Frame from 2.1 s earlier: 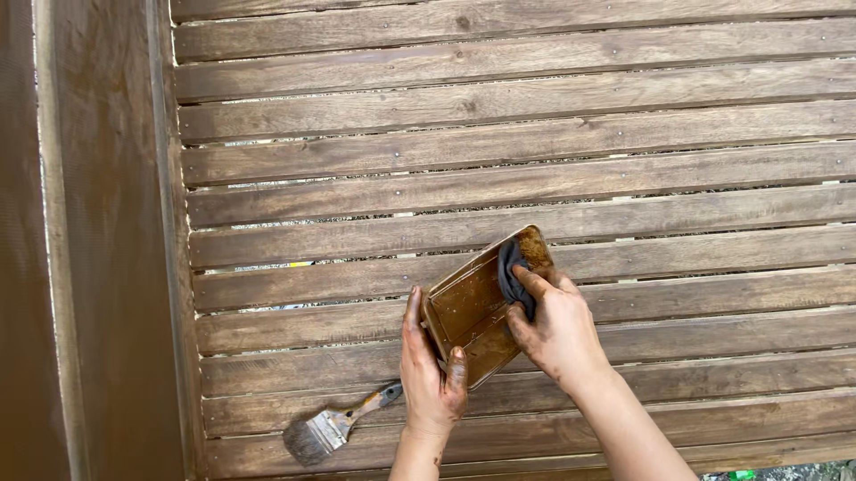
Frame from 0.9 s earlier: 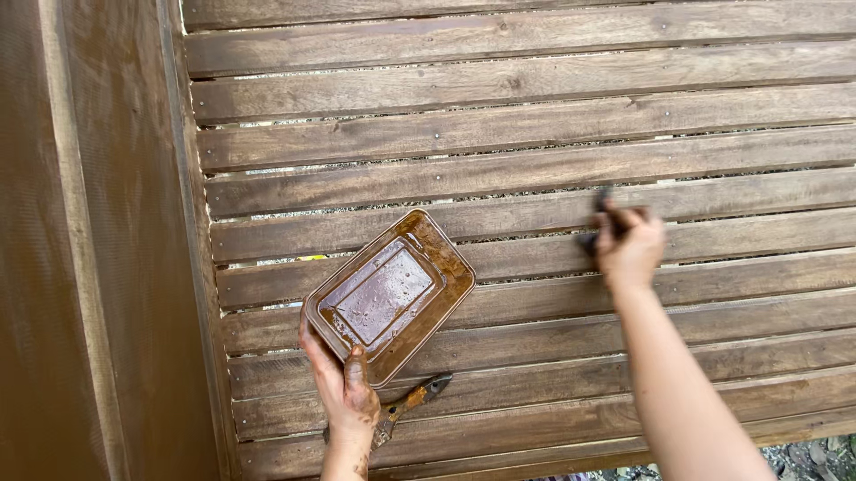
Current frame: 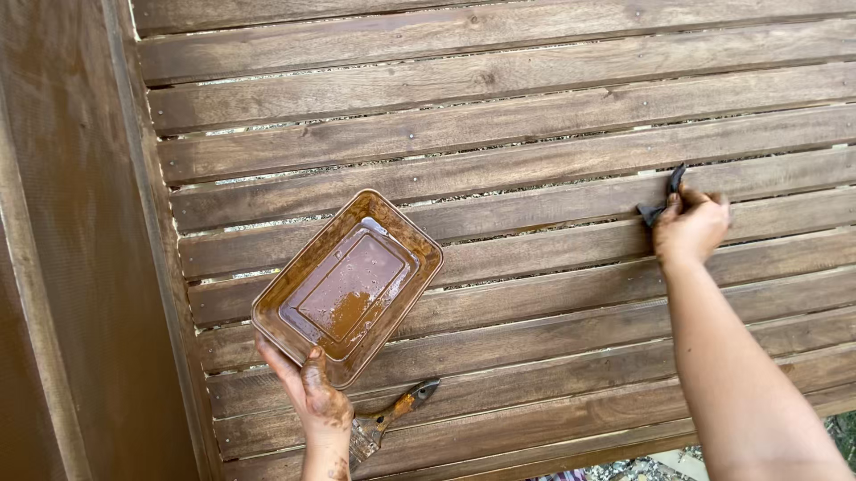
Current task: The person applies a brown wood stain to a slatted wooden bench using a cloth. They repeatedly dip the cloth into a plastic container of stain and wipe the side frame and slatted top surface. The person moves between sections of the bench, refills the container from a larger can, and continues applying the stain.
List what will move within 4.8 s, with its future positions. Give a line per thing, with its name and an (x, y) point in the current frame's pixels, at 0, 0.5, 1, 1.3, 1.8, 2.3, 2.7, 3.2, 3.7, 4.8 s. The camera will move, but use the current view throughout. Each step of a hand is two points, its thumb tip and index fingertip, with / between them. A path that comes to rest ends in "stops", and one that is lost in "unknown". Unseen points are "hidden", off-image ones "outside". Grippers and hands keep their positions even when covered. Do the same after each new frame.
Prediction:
stained plastic container: (348, 287) (349, 287) (310, 303) (334, 290) (318, 293) (266, 293) (278, 302) (338, 295) (397, 284) (510, 319)
dark cloth rag: (665, 198) (606, 235) (497, 208) (466, 202) (677, 182) (656, 212) (637, 239) (464, 287) (662, 269) (651, 327)
left hand: (314, 353)/(258, 329) (316, 355)/(259, 330) (283, 372)/(222, 355) (303, 361)/(243, 338) (283, 364)/(233, 343) (242, 379)/(185, 354) (250, 381)/(196, 360) (307, 366)/(255, 338) (362, 352)/(308, 312) (471, 356)/(424, 308)
right hand: (671, 198)/(681, 189) (621, 252)/(597, 223) (508, 206)/(509, 188) (488, 222)/(456, 197) (678, 188)/(682, 169) (365, 273)/(353, 251) (635, 270)/(626, 224) (455, 303)/(468, 273) (650, 289)/(650, 269) (642, 329)/(642, 317)

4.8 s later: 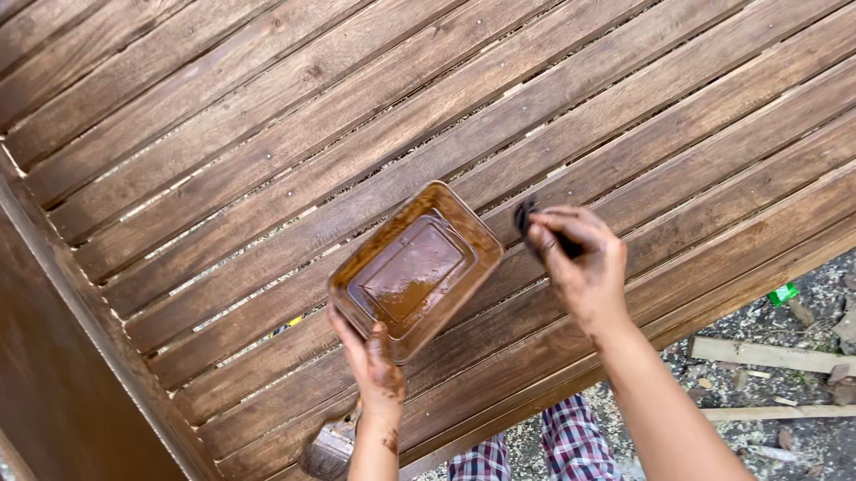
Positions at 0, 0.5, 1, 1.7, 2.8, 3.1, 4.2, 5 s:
stained plastic container: (416, 271) (470, 283) (368, 297) (350, 292) (489, 314) (492, 316) (370, 249) (433, 253)
dark cloth rag: (540, 227) (488, 235) (494, 255) hidden (506, 267) (506, 272) (497, 280) (626, 253)
left hand: (378, 321)/(331, 292) (448, 335)/(391, 287) (349, 360)/(289, 345) (329, 360)/(267, 351) (470, 353)/(420, 306) (473, 355)/(420, 307) (343, 323)/(303, 318) (402, 314)/(353, 298)
right hand: (531, 232)/(530, 220) (495, 248)/(494, 234) (487, 268)/(497, 243) (443, 320)/(430, 297) (509, 286)/(510, 267) (523, 286)/(523, 268) (496, 282)/(493, 267) (627, 270)/(623, 251)

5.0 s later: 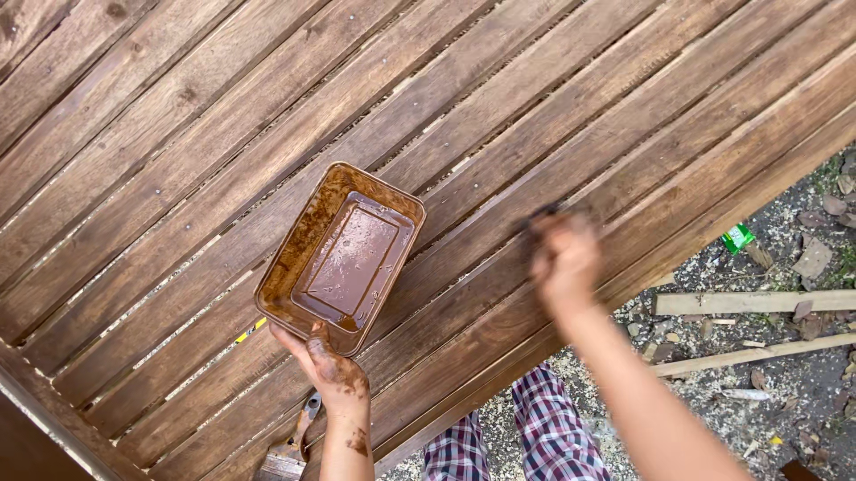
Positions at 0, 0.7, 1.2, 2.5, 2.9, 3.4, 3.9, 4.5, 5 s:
stained plastic container: (341, 258) (504, 202) (562, 145) (562, 152) (562, 152) (535, 176) (534, 204) (571, 214) (624, 171)
dark cloth rag: (543, 227) (724, 164) (492, 332) (430, 387) (605, 265) (398, 426) (539, 312) (591, 322) (676, 251)
left hand: (318, 325)/(272, 314) (476, 252)/(419, 224) (531, 199)/(475, 174) (484, 297)/(488, 241) (508, 270)/(530, 211) (494, 278)/(509, 243) (491, 296)/(497, 266) (526, 295)/(533, 271) (573, 257)/(582, 232)
right hand: (546, 245)/(540, 226) (729, 182)/(724, 169) (502, 362)/(499, 356) (418, 417)/(409, 400) (605, 291)/(600, 268) (369, 456)/(362, 432) (539, 342)/(537, 316) (576, 313)/(630, 316) (707, 240)/(720, 253)

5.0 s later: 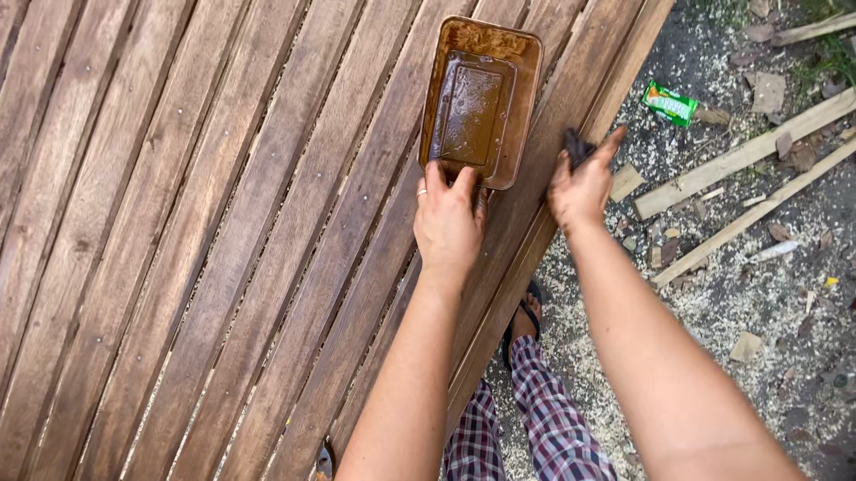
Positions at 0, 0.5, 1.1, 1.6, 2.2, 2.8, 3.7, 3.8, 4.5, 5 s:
stained plastic container: (480, 103) (513, 49) outside stops
dark cloth rag: (576, 150) (609, 93) hidden hidden (517, 287) (627, 31) outside outside outside outside
left hand: (478, 202)/(472, 176) (508, 153)/(504, 120) (563, 34)/outside (542, 85)/(519, 35) (513, 169)/(494, 129) (669, 39)/(622, 26) outside outside outside outside
right hand: (590, 125)/(619, 131) (672, 48)/(637, 58) unknown

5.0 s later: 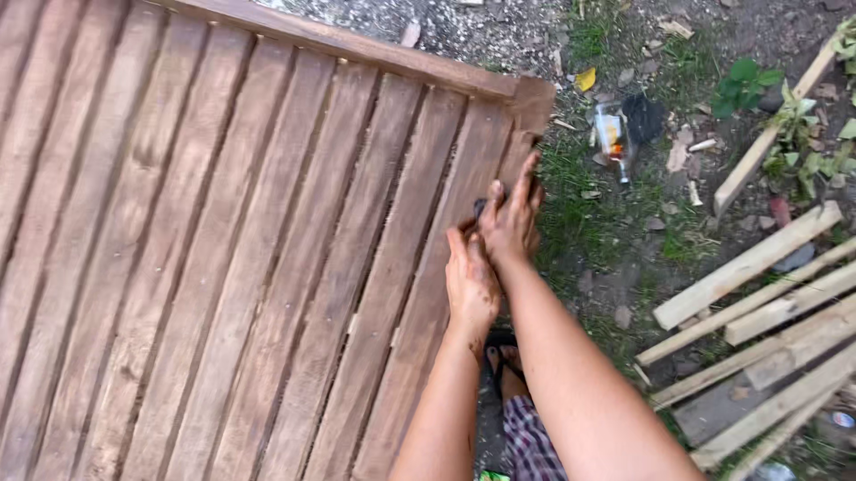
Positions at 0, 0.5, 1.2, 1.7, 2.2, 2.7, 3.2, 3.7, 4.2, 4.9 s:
dark cloth rag: (481, 210) (482, 220) (425, 456) (332, 440) (333, 385) outside outside outside outside outside
left hand: (473, 231)/(469, 218) (395, 378)/(384, 358) outside outside outside outside outside outside outside outside
right hand: (494, 170)/(542, 134) (485, 198)/(542, 181) (407, 447)/(433, 391) (339, 476)/(329, 436) (336, 393)/(328, 378) outside outside outside outside/(288, 471) outside

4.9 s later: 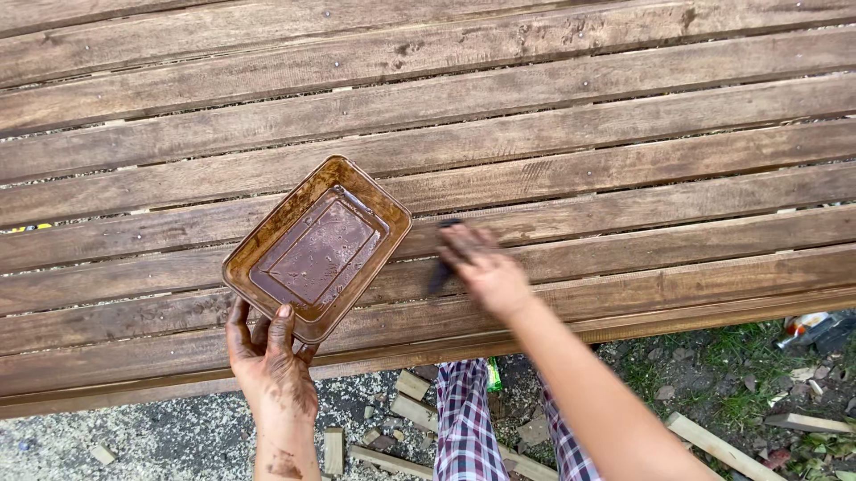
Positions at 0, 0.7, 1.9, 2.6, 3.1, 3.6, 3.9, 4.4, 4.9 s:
stained plastic container: (317, 250) (213, 286) (457, 230) (659, 198) (759, 236) outside outside outside (837, 200)
dark cloth rag: (447, 253) (361, 234) (483, 257) (642, 228) (757, 216) outside (774, 247) (732, 235) (766, 169)
left hand: (285, 310)/(242, 293) (202, 363)/(158, 345) (379, 287)/(338, 267) (527, 252)/(475, 229) (643, 275)/(584, 249) (764, 280)/(695, 230) (794, 290)/(736, 227) (799, 293)/(758, 231) (683, 252)/(618, 209)
right hand: (474, 269)/(438, 247) (390, 261)/(356, 232) (498, 269)/(494, 236) (661, 259)/(648, 213) (763, 249)/(769, 213) outside (786, 260)/(783, 236) (752, 260)/(743, 220) (775, 188)/(785, 149)

